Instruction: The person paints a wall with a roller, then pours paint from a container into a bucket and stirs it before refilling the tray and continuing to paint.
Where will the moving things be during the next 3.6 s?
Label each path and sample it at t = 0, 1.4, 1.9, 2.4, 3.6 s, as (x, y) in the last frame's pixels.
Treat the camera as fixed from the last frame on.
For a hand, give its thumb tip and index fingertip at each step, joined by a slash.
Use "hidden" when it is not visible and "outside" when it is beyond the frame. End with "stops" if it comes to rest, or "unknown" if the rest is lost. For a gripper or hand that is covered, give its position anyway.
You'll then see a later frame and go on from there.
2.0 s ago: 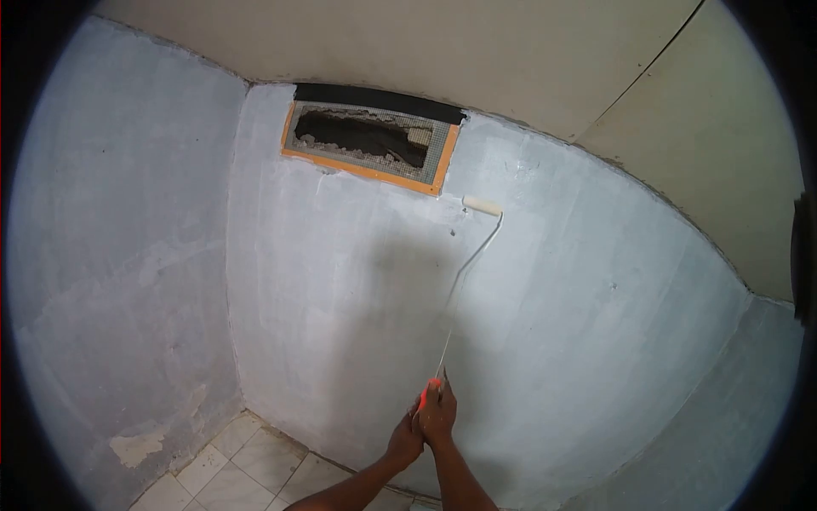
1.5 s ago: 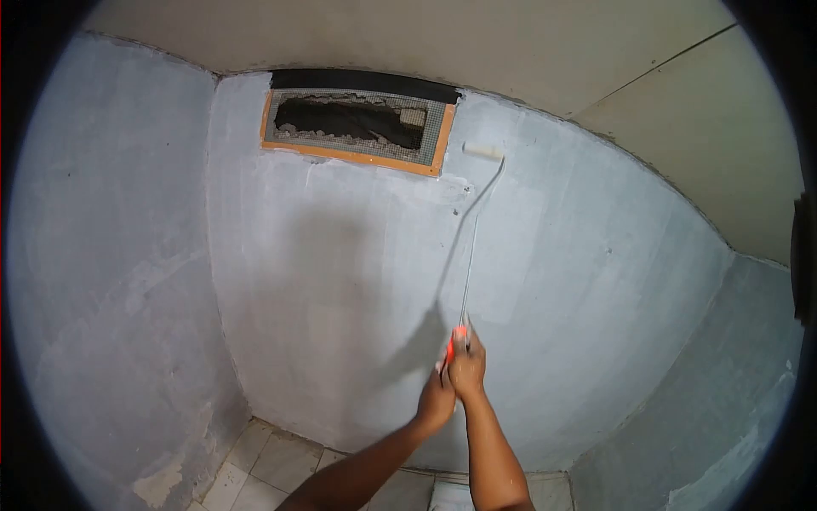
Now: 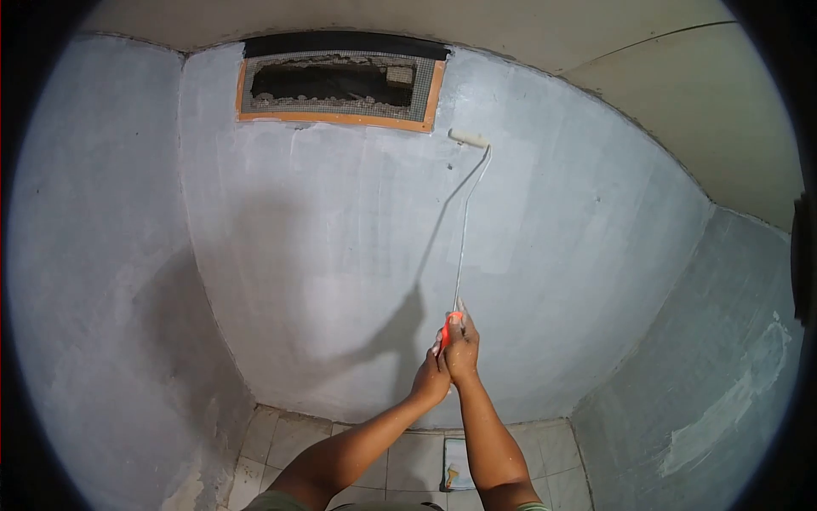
long paint roller with orange handle: (463, 240) (408, 306) (406, 313) (394, 283) (357, 317)
left hand: (445, 348)/(442, 343) (316, 466)/(314, 470) (311, 467)/(309, 471) (302, 472)/(300, 474) (227, 458)/(228, 460)
right hand: (455, 315)/(453, 304) (398, 370)/(394, 370) (398, 381)/(394, 386) (392, 355)/(392, 350) (344, 381)/(343, 380)

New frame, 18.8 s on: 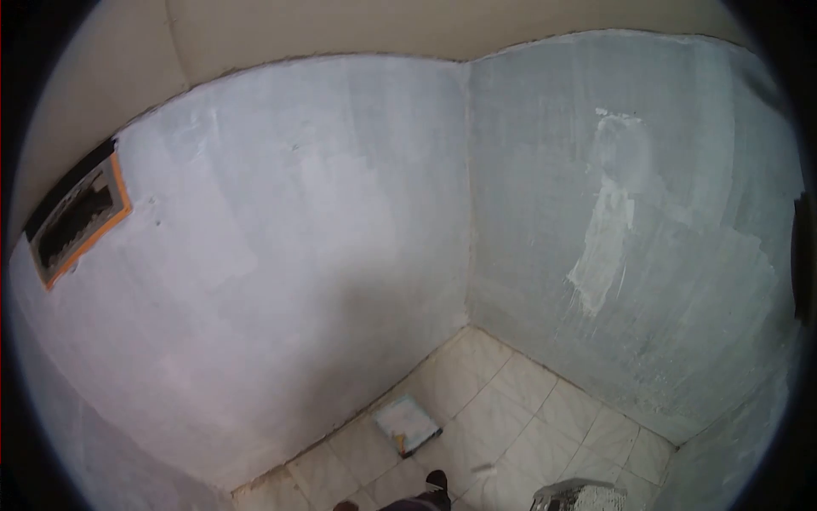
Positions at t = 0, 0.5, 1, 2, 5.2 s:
long paint roller with orange handle: hidden hidden (511, 377) (468, 383) hidden

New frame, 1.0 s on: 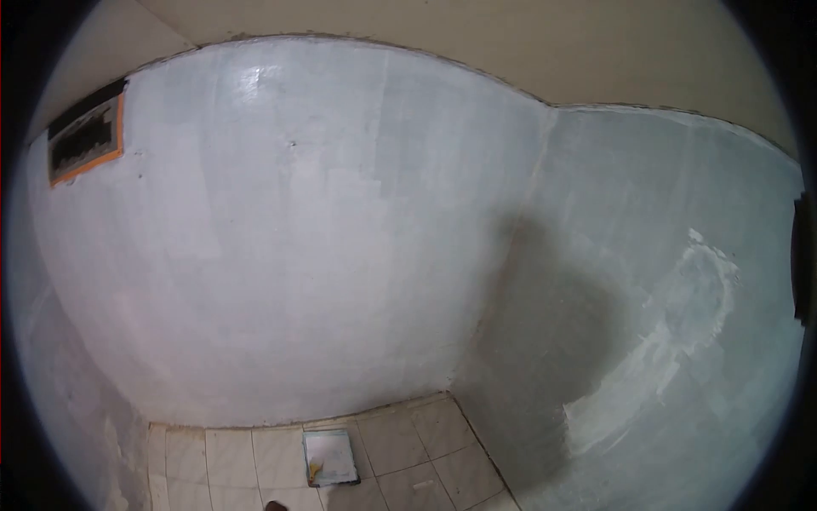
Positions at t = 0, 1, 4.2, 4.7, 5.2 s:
long paint roller with orange handle: (426, 496) (393, 471) hidden hidden (197, 493)
left hand: (294, 506)/(294, 507) outside unknown
right hand: (448, 503)/(444, 500) (413, 489)/(420, 490) unknown

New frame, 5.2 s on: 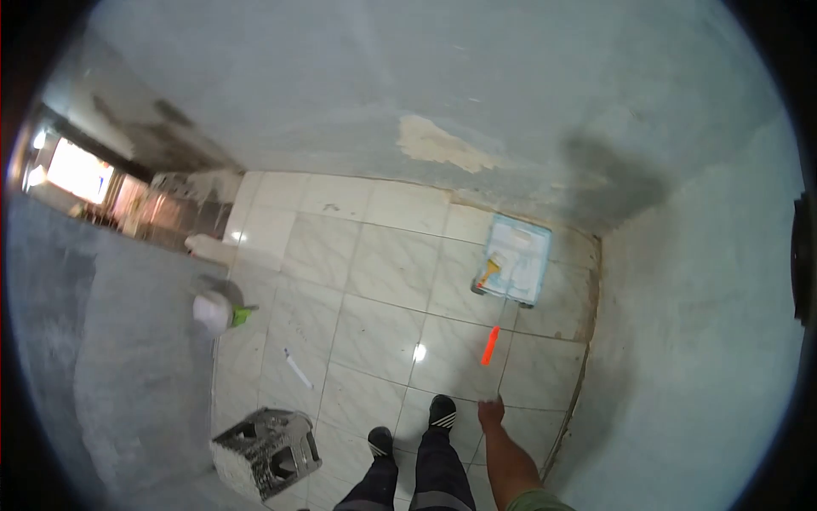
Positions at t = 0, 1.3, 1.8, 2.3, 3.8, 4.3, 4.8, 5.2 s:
translucent paint bucket with stir stick: (213, 312) (213, 312) (213, 312) (212, 315) (220, 323) (221, 321) (233, 311) (308, 330)
left hand: outside/(306, 510) (223, 392)/(224, 391) (199, 333)/(205, 342) (207, 333)/(209, 333) (204, 332)/(207, 332) (199, 327)/(203, 325) (193, 301)/(200, 300) (259, 272)/(263, 233)
right hand: (476, 408)/(486, 401) (242, 312)/(248, 311) (201, 298)/(209, 283) (201, 301)/(209, 292) (235, 308)/(240, 308) (236, 317)/(242, 313) (250, 337)/(259, 336) (315, 365)/(329, 364)

